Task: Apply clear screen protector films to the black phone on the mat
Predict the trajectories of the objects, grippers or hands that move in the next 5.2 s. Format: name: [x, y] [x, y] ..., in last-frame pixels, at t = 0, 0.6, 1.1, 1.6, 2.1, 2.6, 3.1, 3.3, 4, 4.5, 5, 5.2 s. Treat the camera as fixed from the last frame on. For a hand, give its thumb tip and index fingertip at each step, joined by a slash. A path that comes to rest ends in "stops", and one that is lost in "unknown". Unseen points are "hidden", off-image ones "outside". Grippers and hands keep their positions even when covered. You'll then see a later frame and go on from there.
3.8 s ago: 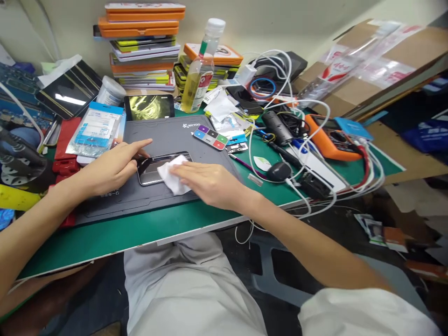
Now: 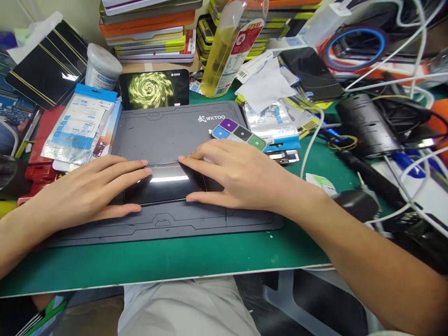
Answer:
white cleaning wipe: hidden [220, 169] [220, 169] [220, 169] [220, 169] [220, 169] [220, 169] [220, 169] [220, 169] [212, 165] [193, 179] [177, 179]
left hand: [135, 208]/[152, 172] [134, 201]/[153, 163] [135, 201]/[156, 162] [135, 205]/[156, 162] [137, 202]/[155, 163] [138, 203]/[155, 160] [136, 203]/[153, 164] [136, 204]/[154, 161] [142, 205]/[150, 163] [147, 201]/[151, 161] [150, 201]/[154, 157] [150, 201]/[154, 156]
right hand: [184, 196]/[179, 164] [186, 200]/[175, 154] [205, 194]/[181, 156] [194, 192]/[180, 167] [194, 191]/[182, 167] [193, 193]/[180, 169] [194, 193]/[181, 169] [194, 193]/[181, 168] [196, 179]/[180, 166] [214, 164]/[213, 171] [199, 180]/[195, 183] [181, 182]/[179, 188]

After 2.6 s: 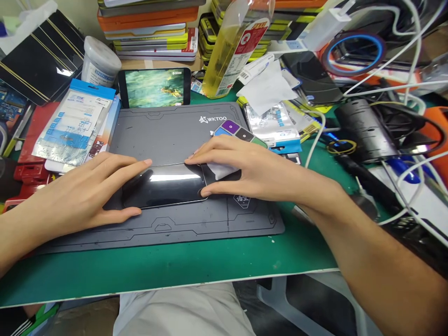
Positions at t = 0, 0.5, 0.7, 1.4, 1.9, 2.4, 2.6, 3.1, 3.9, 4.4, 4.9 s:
white cleaning wipe: [221, 171] [221, 171] [221, 171] [221, 171] [214, 166] [194, 180] [177, 181] [164, 177] [134, 184] [143, 189] [191, 194]
black phone: [165, 186] [165, 187] [164, 187] [163, 186] [165, 183] [169, 183] [166, 184] [160, 181] [156, 175] [160, 182] [162, 181]
left hand: [136, 205]/[155, 161] [134, 205]/[153, 164] [134, 206]/[154, 161] [140, 207]/[149, 163] [146, 203]/[150, 161] [148, 202]/[153, 157] [148, 203]/[153, 156] [142, 206]/[149, 150] [135, 206]/[147, 147] [136, 210]/[149, 151] [139, 210]/[150, 153]
right hand: [195, 195]/[180, 169] [196, 196]/[182, 169] [195, 195]/[181, 169] [197, 180]/[180, 167] [216, 165]/[214, 172] [200, 181]/[195, 184] [182, 183]/[179, 190] [168, 183]/[161, 185] [147, 194]/[139, 197] [147, 204]/[135, 207] [198, 207]/[177, 206]

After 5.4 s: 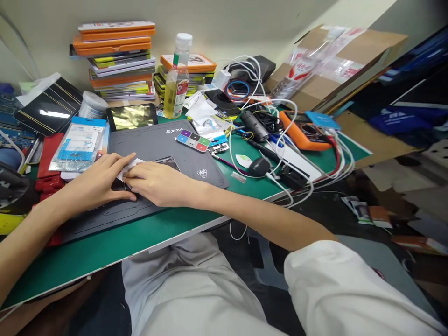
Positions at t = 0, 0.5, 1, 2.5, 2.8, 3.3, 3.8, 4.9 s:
white cleaning wipe: [130, 170] [168, 161] [161, 163] [186, 159] stops
left hand: [136, 197]/[136, 156] [140, 197]/[139, 157] [137, 196]/[138, 161] [123, 195]/[147, 180] [124, 195]/[151, 174] [123, 196]/[149, 180] [125, 195]/[151, 177] [134, 193]/[148, 161]
right hand: [132, 190]/[126, 191] [172, 170]/[161, 171] [158, 168]/[159, 172] [171, 179]/[163, 165] stops

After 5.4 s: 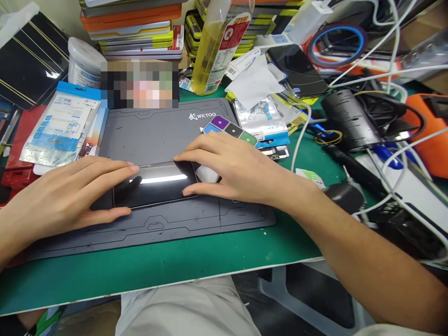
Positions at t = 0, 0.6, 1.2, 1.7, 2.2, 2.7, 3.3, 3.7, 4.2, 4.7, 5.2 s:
left hand: [123, 206]/[143, 167] [121, 201]/[138, 168] [124, 209]/[139, 163] [124, 202]/[140, 167] [125, 209]/[140, 168] [127, 210]/[146, 167] [126, 210]/[144, 164] [126, 208]/[145, 165] [125, 209]/[143, 165] [123, 203]/[138, 167] [127, 207]/[141, 158]
right hand: [180, 191]/[173, 163] [188, 205]/[175, 165] [187, 203]/[174, 166] [186, 201]/[175, 166] [188, 204]/[175, 166] stops

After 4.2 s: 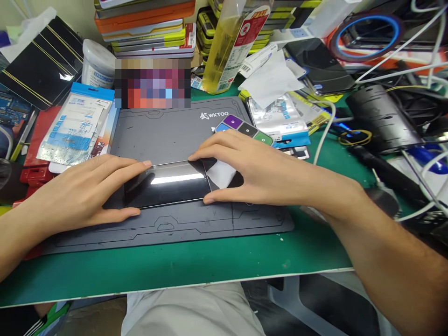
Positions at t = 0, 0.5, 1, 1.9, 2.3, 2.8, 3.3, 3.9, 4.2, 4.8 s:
white cleaning wipe: [221, 174] [221, 174] [221, 174] [221, 174] [221, 174] [223, 172] [199, 176] [187, 176] [137, 186] [180, 174]
left hand: [135, 207]/[154, 163] [133, 201]/[148, 165] [136, 206]/[151, 156] [138, 208]/[150, 156] [140, 211]/[149, 156] [139, 208]/[147, 151] [139, 211]/[145, 153] [146, 209]/[149, 155] [145, 206]/[147, 157] [142, 208]/[148, 150]
right hand: [196, 204]/[185, 166] [196, 204]/[185, 167] [197, 206]/[185, 166] [197, 205]/[185, 166] [198, 205]/[185, 166] [219, 170]/[212, 165] [203, 169]/[201, 177] [197, 174]/[181, 184] [151, 180]/[142, 191] [195, 171]/[178, 180]

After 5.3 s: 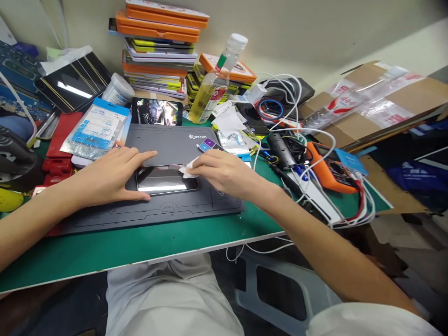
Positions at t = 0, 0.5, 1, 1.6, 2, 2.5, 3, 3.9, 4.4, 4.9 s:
white cleaning wipe: [188, 169] [157, 168] [162, 166] [195, 180] [162, 185] [163, 186] [192, 181] hidden hidden hidden
left hand: [152, 195]/[155, 154] [150, 195]/[153, 154] [150, 195]/[154, 151] [151, 193]/[156, 152] [149, 194]/[154, 151] [148, 196]/[154, 152] [148, 194]/[154, 160] [136, 190]/[169, 163] [132, 190]/[166, 172] [133, 190]/[167, 173]
right hand: [197, 168]/[183, 175] [168, 165]/[157, 173] [174, 163]/[163, 169] [202, 184]/[188, 188] [178, 188]/[162, 192] [168, 190]/[160, 193] [200, 182]/[185, 185] [179, 183]/[174, 168] [178, 189]/[173, 170] [179, 189]/[174, 169]

